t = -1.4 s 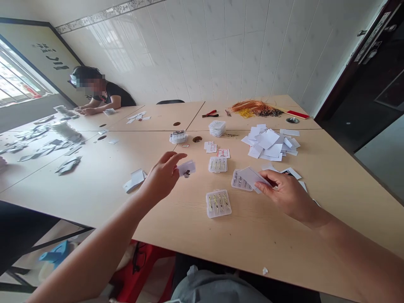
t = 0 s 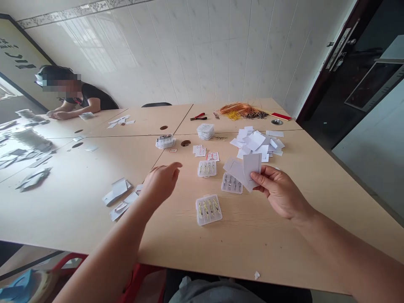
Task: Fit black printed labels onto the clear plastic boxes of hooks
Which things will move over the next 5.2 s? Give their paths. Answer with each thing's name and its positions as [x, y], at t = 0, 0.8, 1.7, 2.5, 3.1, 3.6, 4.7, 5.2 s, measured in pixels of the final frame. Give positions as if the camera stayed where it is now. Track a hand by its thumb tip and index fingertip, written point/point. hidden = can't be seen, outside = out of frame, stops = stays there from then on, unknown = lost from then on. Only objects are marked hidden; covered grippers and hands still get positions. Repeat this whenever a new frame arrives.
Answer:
stack of white label cards: [243, 171] [241, 175] [243, 186] [242, 185] [248, 172] [269, 168] [247, 193] [245, 194]
white backing paper piece: [252, 163] [248, 169] [247, 169] [230, 175] [193, 148] [201, 150] [207, 146] [201, 151]
left hand: [177, 172]/[183, 170] [237, 170]/[237, 182] [235, 193]/[247, 178] [218, 178]/[224, 179] [193, 146]/[191, 143] [202, 146]/[197, 139] [206, 150]/[208, 150] [203, 148]/[200, 145]
right hand: [251, 171]/[246, 174] [241, 177]/[242, 180] [241, 176]/[243, 183] [243, 182]/[240, 176] [251, 172]/[249, 166] [261, 171]/[267, 164] [255, 187]/[247, 192] [259, 188]/[246, 194]

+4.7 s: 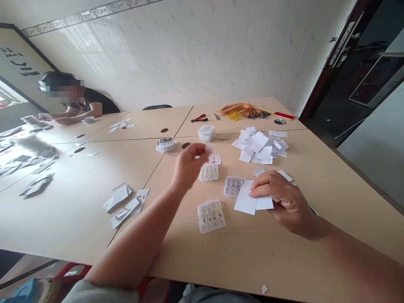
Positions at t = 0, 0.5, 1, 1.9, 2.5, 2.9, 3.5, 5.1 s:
white backing paper piece: [208, 150] [203, 153] [203, 153] [203, 152] [206, 143] [216, 155] [181, 138] [152, 190]
small white label sheets: [200, 155] [200, 155] [200, 155] [203, 157] [211, 147] [220, 156] [186, 142] [148, 196]
red-bordered label sheet: [215, 159] [215, 159] [215, 159] [215, 159] [215, 159] [220, 159] [186, 143] [155, 193]
white cut-out backing strips: [129, 210] [129, 210] [129, 210] [129, 210] [129, 210] [129, 210] [129, 210] [149, 198]
left hand: [207, 153]/[209, 154] [204, 150]/[201, 147] [203, 149]/[201, 148] [202, 149]/[199, 149] [211, 141]/[209, 140] [219, 156]/[216, 155] [186, 143]/[188, 136] [154, 194]/[153, 188]

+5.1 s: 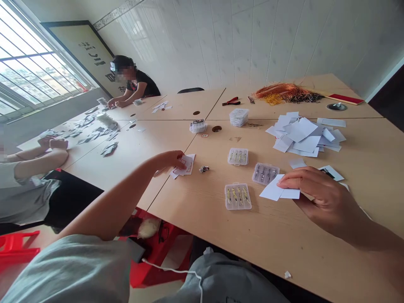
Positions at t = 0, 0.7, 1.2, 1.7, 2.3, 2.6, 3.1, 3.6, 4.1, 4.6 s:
stack of white label cards: [278, 189] [278, 190] [276, 189] [278, 177] [273, 169] [260, 160] [269, 165] [264, 161] [261, 161] [267, 166]
white backing paper piece: [184, 164] [179, 152] [159, 163] hidden hidden hidden hidden hidden hidden hidden
small white label sheets: [184, 166] [180, 154] hidden hidden hidden hidden hidden hidden hidden hidden
red-bordered label sheet: [186, 167] [183, 156] hidden hidden hidden hidden hidden hidden hidden hidden
white cut-out backing strips: [182, 168] [180, 158] [149, 154] stops
left hand: [186, 167]/[184, 162] [183, 151]/[181, 151] [158, 166]/[158, 156] unknown
right hand: [295, 183]/[281, 189] [295, 184]/[281, 189] [295, 184]/[279, 188] [292, 176]/[280, 177] [286, 160]/[292, 141] [324, 121]/[324, 118] [304, 135]/[303, 125] [278, 160]/[268, 160] [306, 119]/[307, 119] [275, 145]/[277, 145]

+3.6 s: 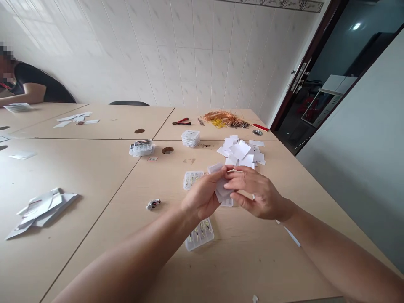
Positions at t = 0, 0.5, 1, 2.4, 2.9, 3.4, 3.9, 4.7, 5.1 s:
stack of white label cards: [222, 186] [218, 185] [224, 188] [224, 184] [229, 176] [227, 180] [230, 174] [238, 209] [232, 200]
white card with black border: hidden hidden hidden [240, 166] [258, 157] [247, 179] [297, 206] [241, 210] [231, 197]
left hand: [225, 167]/[231, 167] [217, 168]/[226, 171] [230, 180]/[231, 174] [238, 174]/[232, 172] [237, 176]/[229, 169] [243, 180]/[231, 174] [240, 179]/[229, 177] [241, 182]/[248, 189] [243, 193]/[241, 184]
right hand: [233, 184]/[226, 185] [245, 144]/[245, 143] [227, 166]/[228, 166] [243, 172]/[244, 165] [265, 155]/[265, 158] [250, 172]/[251, 175] [301, 182]/[300, 184] [246, 191]/[239, 187] [237, 172]/[233, 170]

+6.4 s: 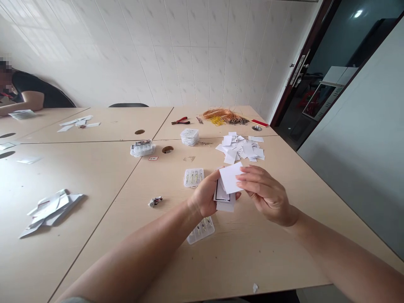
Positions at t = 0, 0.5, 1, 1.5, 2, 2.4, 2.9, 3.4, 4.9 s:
stack of white label cards: [224, 194] [229, 202] [231, 202] [231, 202] [228, 192] [226, 190] stops
white card with black border: [222, 193] [223, 207] hidden hidden hidden hidden hidden hidden hidden
white label card: [232, 178] [231, 196] hidden hidden hidden hidden hidden hidden hidden
white label card: hidden hidden hidden hidden [252, 151] [248, 151] [223, 186] hidden hidden
white label card: hidden hidden hidden hidden hidden hidden [230, 158] [234, 164] [240, 170]
left hand: [224, 168]/[235, 172] [235, 169]/[243, 184] [241, 194]/[240, 189] [241, 198]/[244, 192] [233, 188]/[236, 178] [228, 172]/[233, 176] [225, 177]/[227, 175] [228, 177]/[231, 177] [222, 166]/[229, 169]
right hand: [245, 186]/[234, 188] [221, 230]/[219, 181] [219, 216]/[220, 186] [223, 215]/[219, 186] [248, 153]/[248, 148] [249, 157]/[251, 157] [229, 162]/[228, 157] [231, 164]/[231, 160] [240, 164]/[231, 169]

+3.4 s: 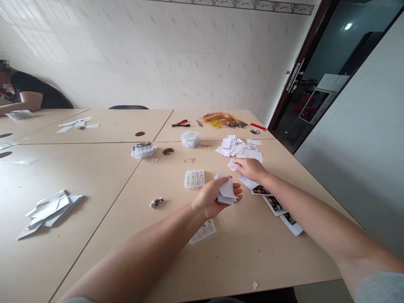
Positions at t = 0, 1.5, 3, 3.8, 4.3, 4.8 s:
stack of white label cards: [226, 190] [226, 189] [227, 192] [247, 190] [239, 193] [238, 195]
white label card: [234, 166] [240, 171] [227, 185] hidden hidden hidden
left hand: [228, 178]/[231, 178] [222, 167]/[229, 170] [226, 174]/[232, 175] [243, 185]/[238, 166] [234, 198]/[242, 194] [230, 203]/[239, 187]
right hand: [230, 166]/[230, 162] [240, 166]/[232, 171] [236, 159]/[234, 153] [245, 185]/[240, 185] [242, 197]/[238, 198] [244, 202]/[232, 195]

